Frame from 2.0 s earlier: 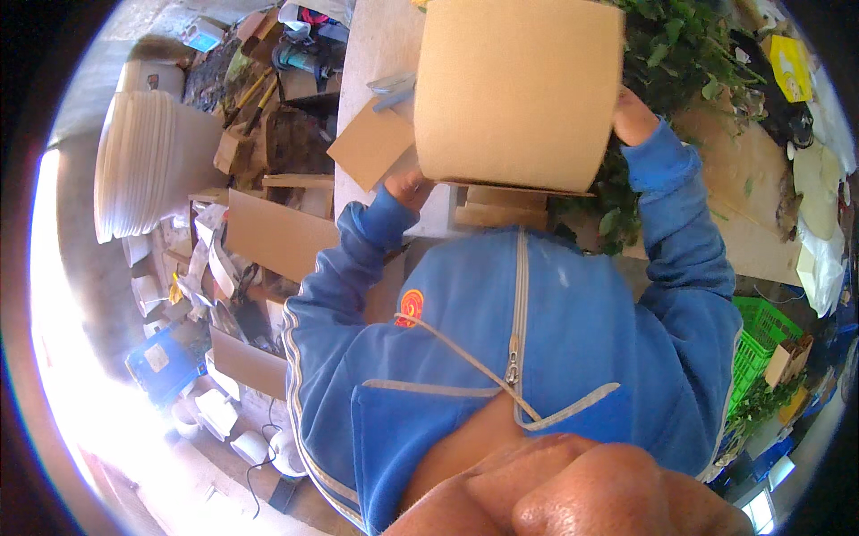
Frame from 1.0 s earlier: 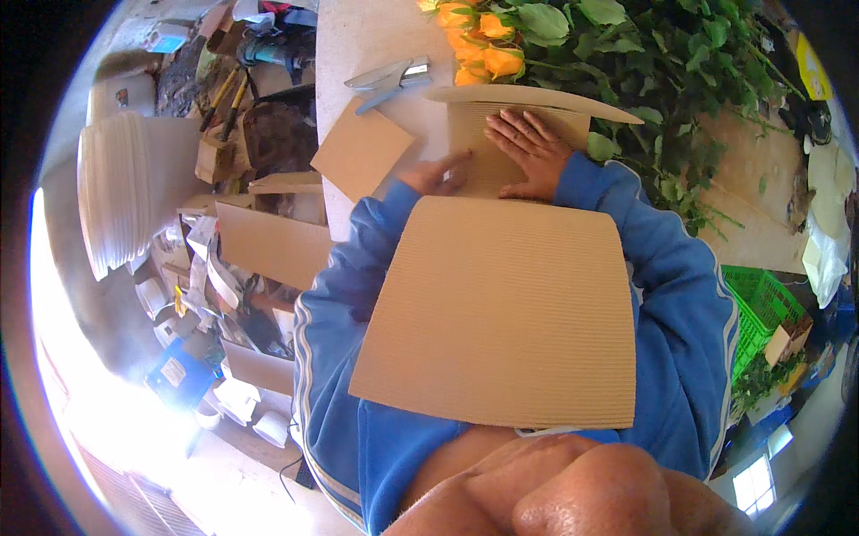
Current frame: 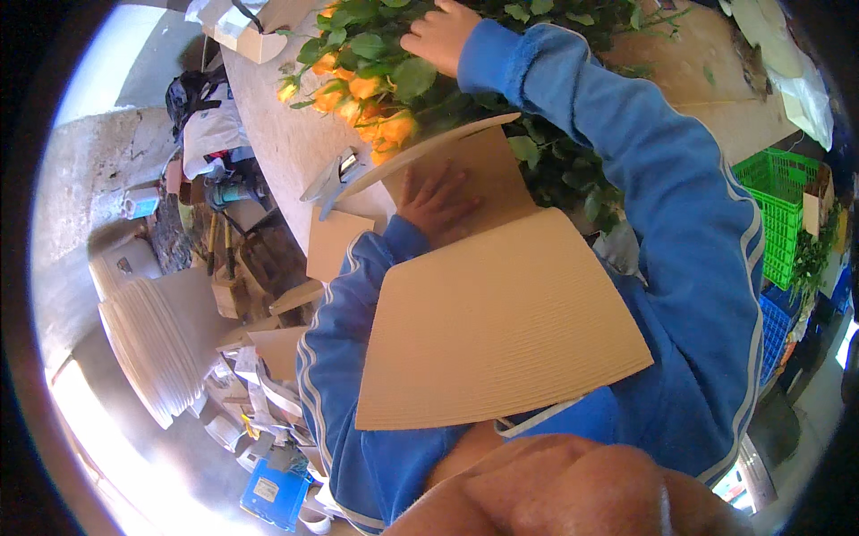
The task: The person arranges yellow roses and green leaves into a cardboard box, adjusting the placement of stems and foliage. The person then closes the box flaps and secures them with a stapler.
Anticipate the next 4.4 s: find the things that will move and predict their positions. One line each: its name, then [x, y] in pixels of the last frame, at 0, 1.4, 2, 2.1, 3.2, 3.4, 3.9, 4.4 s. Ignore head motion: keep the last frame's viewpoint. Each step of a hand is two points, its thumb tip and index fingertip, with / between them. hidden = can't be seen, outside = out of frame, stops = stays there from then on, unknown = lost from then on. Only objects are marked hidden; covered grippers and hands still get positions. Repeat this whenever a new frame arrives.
long corrugated cardboard sheet: [490, 275] [491, 280] [478, 306] stops
small yellow rose: hidden [451, 379] [453, 228] [454, 229] [453, 227] [456, 225] [467, 224] [471, 222]
large yellow rose: hidden [510, 357] [489, 215] [488, 217] [475, 217] [478, 218] [609, 66] hidden
left hand: [465, 227]/[478, 200] [473, 223]/[480, 195] [444, 195]/[453, 167] [435, 187]/[443, 162] [445, 221]/[456, 204] [449, 223]/[452, 206] [455, 232]/[454, 222] [456, 231]/[456, 221]
right hand: [425, 44]/[408, 38] [587, 320]/[551, 314] [545, 195]/[522, 188] [543, 197]/[521, 190] [507, 211]/[497, 199] [518, 210]/[509, 197] [661, 97]/[639, 64] [543, 174]/[531, 158]

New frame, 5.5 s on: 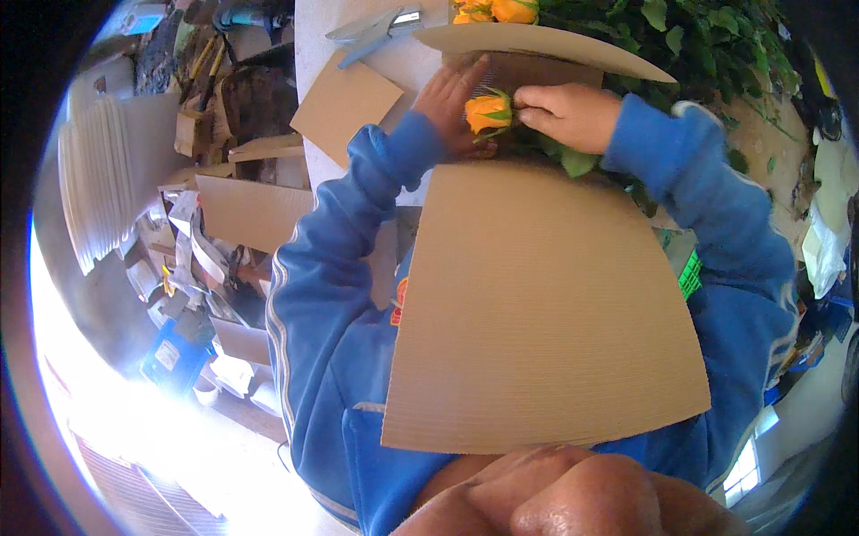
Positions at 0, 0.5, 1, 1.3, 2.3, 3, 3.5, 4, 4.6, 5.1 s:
large yellow rose: [489, 113] [487, 129] [484, 130] [484, 129] [484, 128] [486, 129] hidden hidden hidden hidden
left hand: [490, 134]/[489, 64] [486, 138]/[493, 112] [488, 141]/[492, 115] [487, 143]/[492, 116] [487, 142]/[491, 116] [492, 142]/[494, 115] [493, 126]/[492, 112] [488, 125]/[486, 103] [492, 119]/[483, 64] [489, 118]/[494, 95]
right hand: [519, 117]/[518, 115] [555, 157]/[532, 135] outside outside outside unknown

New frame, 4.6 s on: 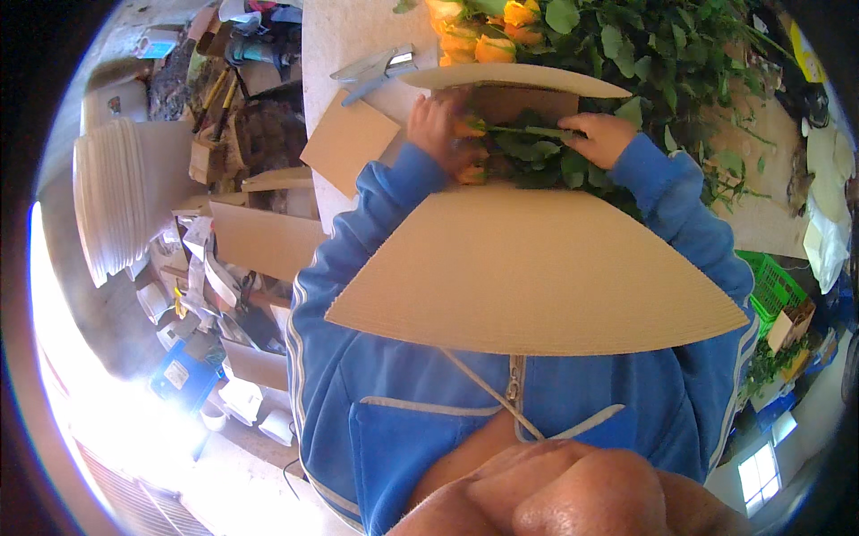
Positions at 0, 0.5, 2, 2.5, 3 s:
leafy yellow rose: hidden hidden hidden [477, 100] [477, 121]
left hand: [483, 148]/[471, 97] [481, 147]/[484, 125] [483, 152]/[486, 128] [485, 157]/[485, 138] [483, 154]/[480, 132]
right hand: [567, 141]/[561, 125] outside unknown

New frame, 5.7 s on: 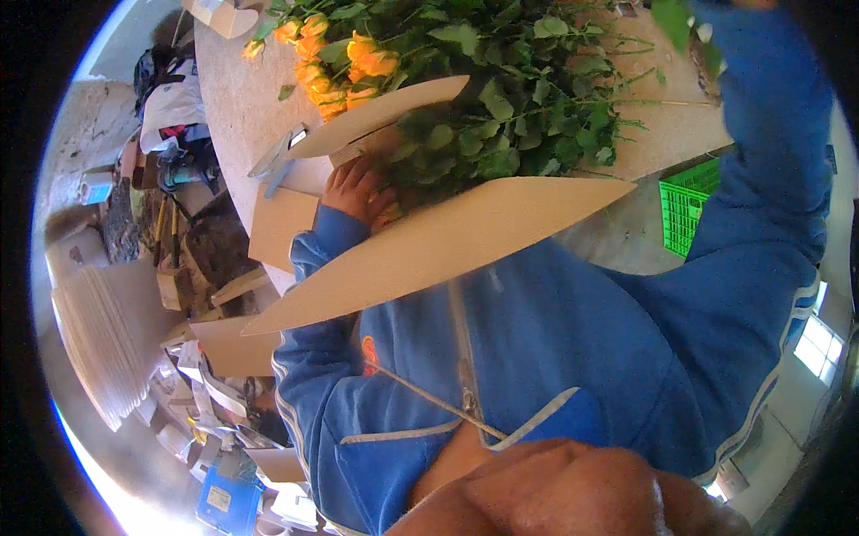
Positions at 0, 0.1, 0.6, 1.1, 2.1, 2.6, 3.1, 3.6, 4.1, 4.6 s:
long corrugated cardboard sheet: [443, 234] [443, 234] [443, 234] [443, 234] [418, 249] [385, 119] [400, 147] [407, 160] stops
pale yellow rose: hidden [253, 94] [362, 149] [363, 150] [369, 145] hidden hidden hidden hidden hidden
long-stemmed yellow rose: hidden hidden hidden hidden hidden hidden [364, 49] [364, 49] [364, 49] outside
left hand: [388, 193]/[377, 177] [387, 193]/[377, 177] [394, 193]/[391, 169] [393, 192]/[387, 158] [401, 188]/[392, 157] [398, 181]/[394, 154] [378, 201]/[370, 181] [373, 210]/[376, 192] [408, 195]/[426, 170] [405, 197]/[430, 166]

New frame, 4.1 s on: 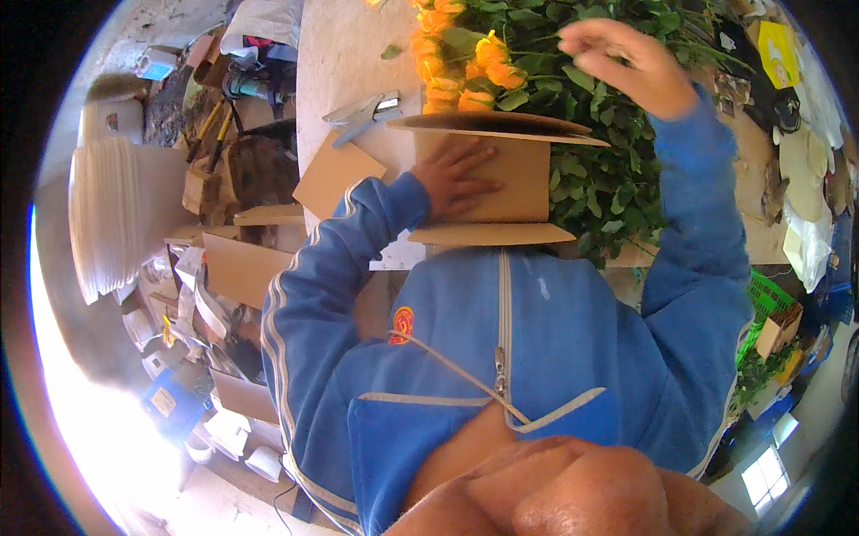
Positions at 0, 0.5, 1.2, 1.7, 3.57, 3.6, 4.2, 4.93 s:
long corrugated cardboard sheet: [490, 177] [489, 173] [491, 176] [488, 173] [521, 201] stops
long-stemmed yellow rose: [491, 52] outside [556, 4] [537, 51] [702, 11] [701, 11] [720, 22] [685, 9]
left hand: [471, 203]/[498, 187] [468, 203]/[504, 185] [471, 201]/[496, 185] [473, 201]/[499, 186] outside outside outside outside
right hand: [592, 73]/[569, 46] [597, 23]/[602, 5] [580, 20]/[595, 14] [557, 62]/[563, 45] unknown

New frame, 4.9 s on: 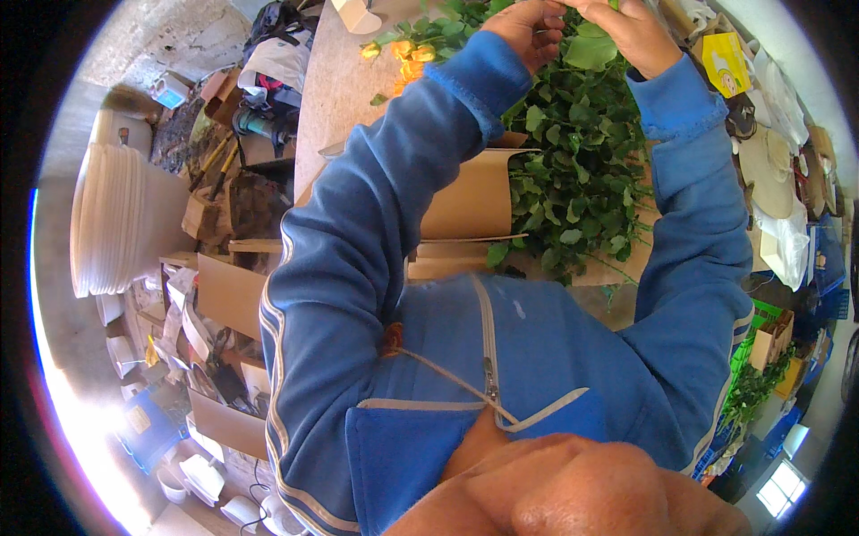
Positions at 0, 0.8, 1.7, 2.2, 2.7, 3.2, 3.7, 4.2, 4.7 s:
long corrugated cardboard sheet: [472, 196] [472, 196] [462, 199] [460, 198] [458, 194] [447, 186] stops
long-stemmed yellow rose: hidden hidden [469, 110] [680, 70] [556, 139] [446, 211] [430, 231] [433, 233] hidden
long-stemmed yellow rose: [585, 27] [555, 40] [483, 101] [709, 60] [572, 138] [458, 214] [482, 165] [431, 203] [435, 219]
left hand: [542, 8]/[545, 12] [309, 200]/[338, 205] [457, 238]/[476, 219] [455, 235]/[472, 215] [451, 230]/[471, 212] [434, 217]/[449, 196] [433, 240]/[433, 223] [439, 228]/[438, 179] [436, 234]/[443, 212]
right hand: [582, 3]/outside [535, 9]/[536, 4] [496, 114]/[495, 94] [711, 24]/[709, 15] unknown

